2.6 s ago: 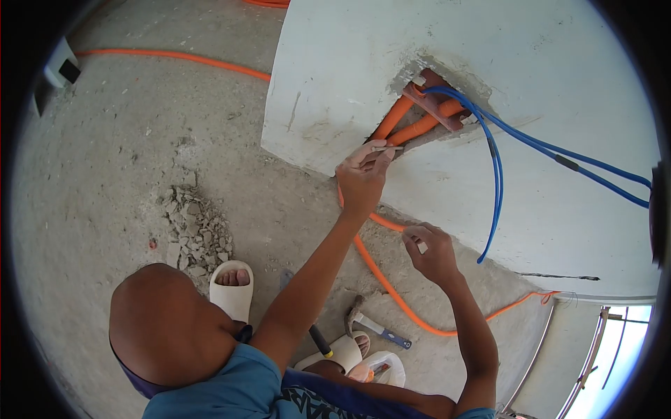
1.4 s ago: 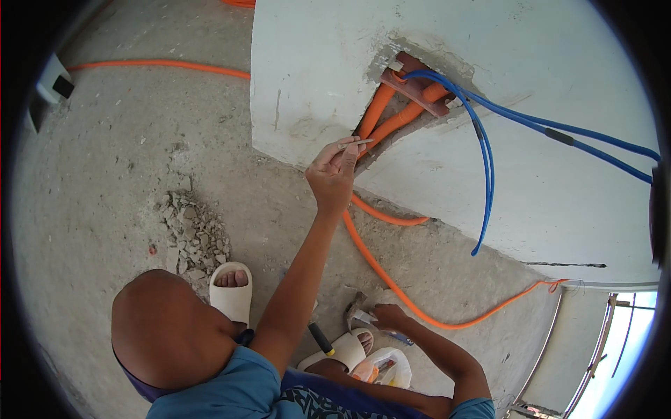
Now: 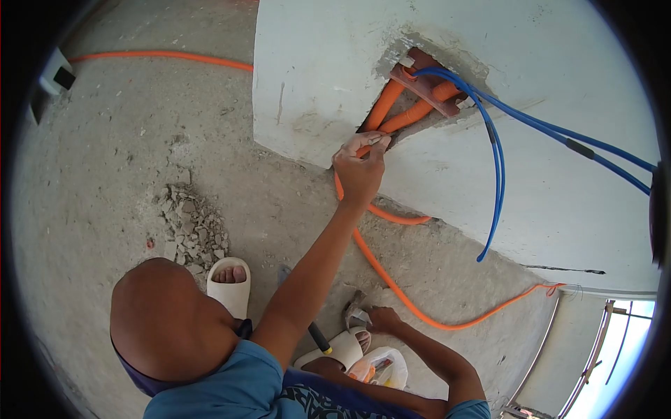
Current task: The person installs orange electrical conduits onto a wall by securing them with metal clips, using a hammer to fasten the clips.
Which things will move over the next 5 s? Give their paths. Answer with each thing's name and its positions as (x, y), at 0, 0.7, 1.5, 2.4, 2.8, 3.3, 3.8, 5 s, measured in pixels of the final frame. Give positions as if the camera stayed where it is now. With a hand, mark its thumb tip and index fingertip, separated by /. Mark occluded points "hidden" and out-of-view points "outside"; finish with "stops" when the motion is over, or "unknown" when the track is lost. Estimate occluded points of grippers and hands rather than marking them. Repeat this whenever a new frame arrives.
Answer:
claw hammer with blue grip: (363, 316) (406, 302) (417, 276) (388, 238) (385, 228) (388, 224) (361, 203) (365, 253)
long metal nail: (375, 139) (363, 154) (377, 149) (377, 146) (388, 141) (379, 143) (384, 141) (364, 157)
left hand: (384, 140)/(381, 137) (371, 153)/(365, 151) (383, 142)/(379, 142) (390, 141)/(382, 141) (392, 138)/(385, 141) (390, 140)/(382, 137) (391, 138)/(383, 140) (371, 154)/(367, 148)
right hand: (369, 325)/(371, 315) (415, 317)/(416, 302) (427, 286)/(434, 270) (422, 257)/(410, 235) (422, 249)/(407, 229) (421, 251)/(405, 224) (402, 237)/(365, 215) (393, 278)/(358, 256)

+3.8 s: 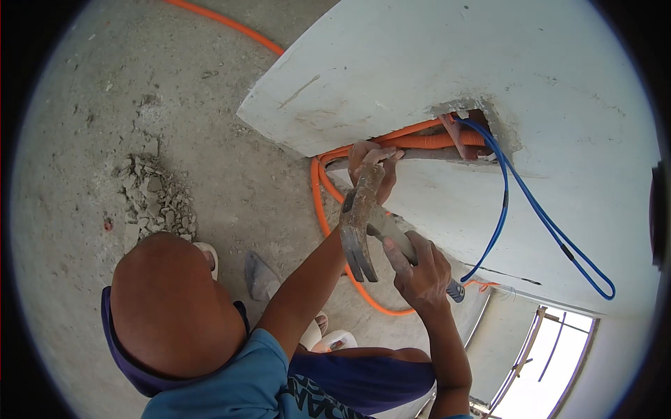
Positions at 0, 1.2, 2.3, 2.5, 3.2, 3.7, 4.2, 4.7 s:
claw hammer with blue grip: (386, 228) (371, 267) (396, 228) (398, 210) (393, 225) (390, 237) (398, 212) (402, 212)
long metal nail: (390, 154) (367, 165) (391, 151) (392, 151) (393, 151) (390, 152) hidden hidden
left hand: (396, 153)/(390, 153) (376, 165)/(370, 156) (403, 151)/(392, 149) (405, 154)/(390, 152) (403, 151)/(389, 152) (403, 150)/(387, 149) (410, 153)/(394, 150) (404, 154)/(391, 148)
right hand: (400, 252)/(381, 236) (388, 286)/(371, 272) (415, 254)/(402, 239) (410, 235)/(396, 216) (406, 246)/(395, 231) (411, 251)/(400, 238) (414, 241)/(401, 220) (416, 240)/(407, 219)

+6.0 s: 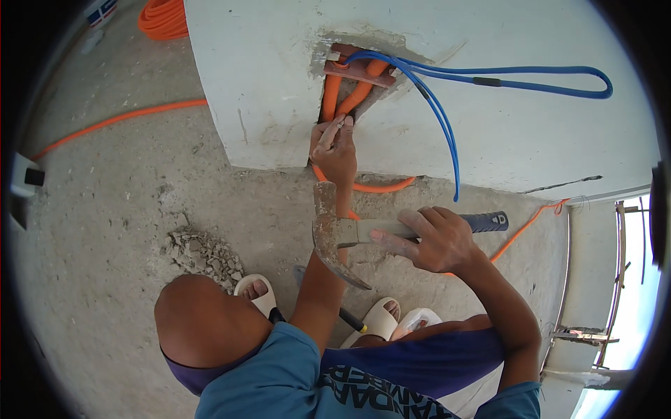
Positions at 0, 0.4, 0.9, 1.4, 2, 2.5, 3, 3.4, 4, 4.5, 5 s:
claw hammer with blue grip: (372, 230) (387, 250) (408, 277) (382, 288) (370, 289) (366, 288) (376, 296) stops
long orange corrugated conduit: (501, 252) (501, 252) (501, 252) (501, 252) (501, 252) (504, 226) (505, 229) (480, 243) (478, 237) (510, 247) (507, 248)
left hand: (351, 120)/(343, 116) (328, 139)/(321, 124) (322, 133)/(319, 114) (353, 198)/(352, 191) (334, 186)/(324, 186) (336, 185)/(327, 196) (339, 189)/(332, 202) (344, 195)/(336, 207) (338, 191)/(333, 202) (337, 187)/(329, 197) (364, 220)/(360, 211)
right hand: (399, 238)/(370, 233) (423, 254)/(397, 244) (423, 286)/(416, 278) (390, 298)/(390, 291) (381, 295)/(381, 287) (376, 295)/(375, 287) (410, 263)/(413, 257) (418, 266)/(420, 261) (420, 259)/(424, 253) (429, 267)/(433, 259) (445, 255)/(457, 256)

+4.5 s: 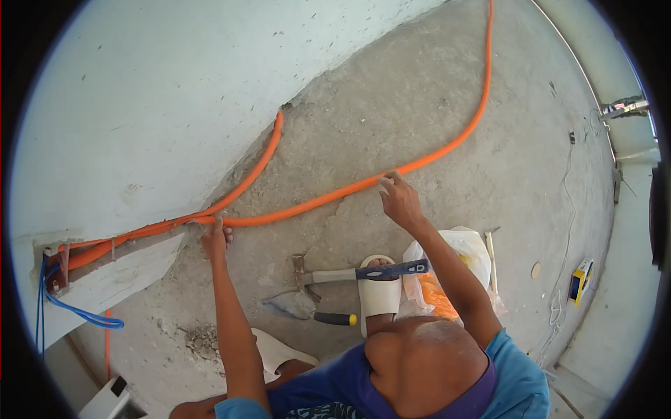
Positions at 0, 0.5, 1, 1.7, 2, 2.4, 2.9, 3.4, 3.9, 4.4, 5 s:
long orange corrugated conduit: (372, 181) (392, 155) (354, 84) (320, 106) (312, 116) (310, 116) (304, 121) (300, 118) (297, 129) (305, 143) (310, 171)
left hand: (220, 216)/(226, 227) (264, 220)/(255, 214) (261, 206)/(250, 204) (245, 207)/(235, 206) (217, 219)/(214, 223) (203, 216)/(207, 222) (200, 215)/(204, 222) stops
right hand: (383, 194)/(380, 181) (397, 156)/(419, 141) (374, 93)/(383, 87) (299, 146)/(295, 130) (294, 154)/(289, 136) (290, 154)/(287, 138) (287, 161)/(280, 150) (279, 160)/(278, 147) (275, 176)/(273, 159) (278, 189)/(272, 181) (305, 266)/(301, 258)

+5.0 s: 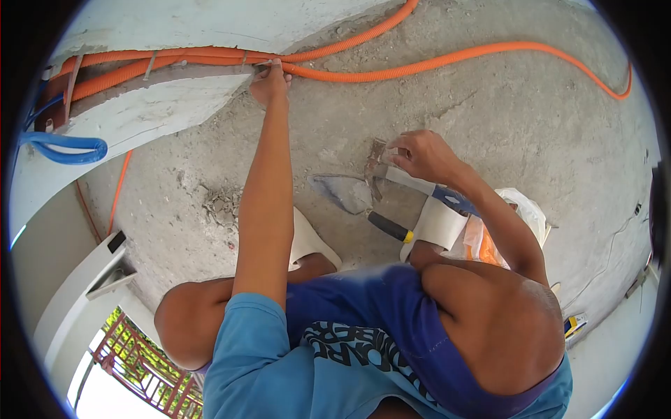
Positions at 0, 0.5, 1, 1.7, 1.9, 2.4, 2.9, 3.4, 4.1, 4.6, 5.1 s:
claw hammer with blue grip: (421, 186) (421, 186) (421, 186) (421, 186) (421, 186) (421, 186) (421, 186) (421, 186) (288, 97) (297, 82) (407, 160)
long orange corrugated conduit: (440, 61) (469, 58) (446, 57) (440, 57) (442, 58) (430, 61) (439, 58) stops
small metal nail: hidden hidden hidden (506, 164) (356, 89) (271, 69) hidden hidden hidden hidden hidden
left hand: (276, 58)/(276, 70) (276, 58)/(278, 72) (276, 57)/(277, 71) (278, 58)/(280, 72) (277, 59)/(278, 72) (276, 61)/(278, 72) (280, 81)/(280, 75) (282, 77)/(280, 75) (288, 78)/(288, 75) (279, 77)/(280, 74) (286, 75)/(283, 74)
right hand: (394, 156)/(392, 146) (540, 255)/(533, 252) (505, 216)/(510, 213) (517, 162)/(520, 152) (359, 92)/(355, 84) (282, 77)/(280, 71) (281, 83)/(274, 76) (402, 174)/(410, 154) (316, 106)/(286, 79) (333, 98)/(312, 68) (395, 108)/(391, 88)

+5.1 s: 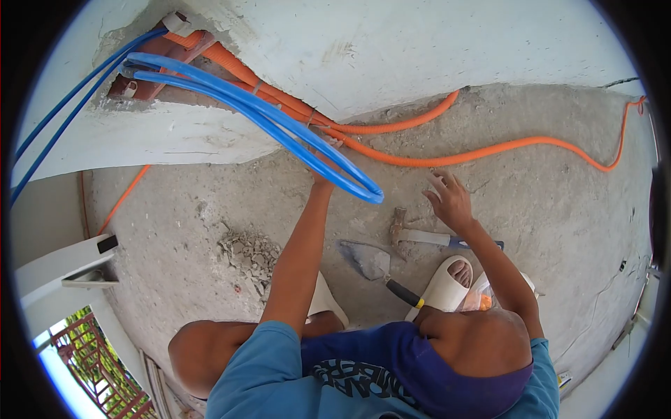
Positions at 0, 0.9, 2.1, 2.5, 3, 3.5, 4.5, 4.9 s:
long orange corrugated conduit: (472, 155) (463, 131) (465, 130) (458, 123) (460, 137) (458, 122) stops
left hand: (337, 143)/(335, 141) (334, 144)/(330, 143) (338, 143)/(334, 143) (339, 141)/(336, 141) (340, 140)/(337, 142) (343, 146)/(342, 145) (364, 145)/(363, 143) (368, 143)/(366, 143)
right hand: (427, 193)/(429, 176) (412, 146)/(421, 143) (414, 145)/(421, 141) (413, 140)/(418, 132) (418, 150)/(421, 141) (419, 134)/(422, 127) (418, 133)/(422, 127) (420, 138)/(427, 132)

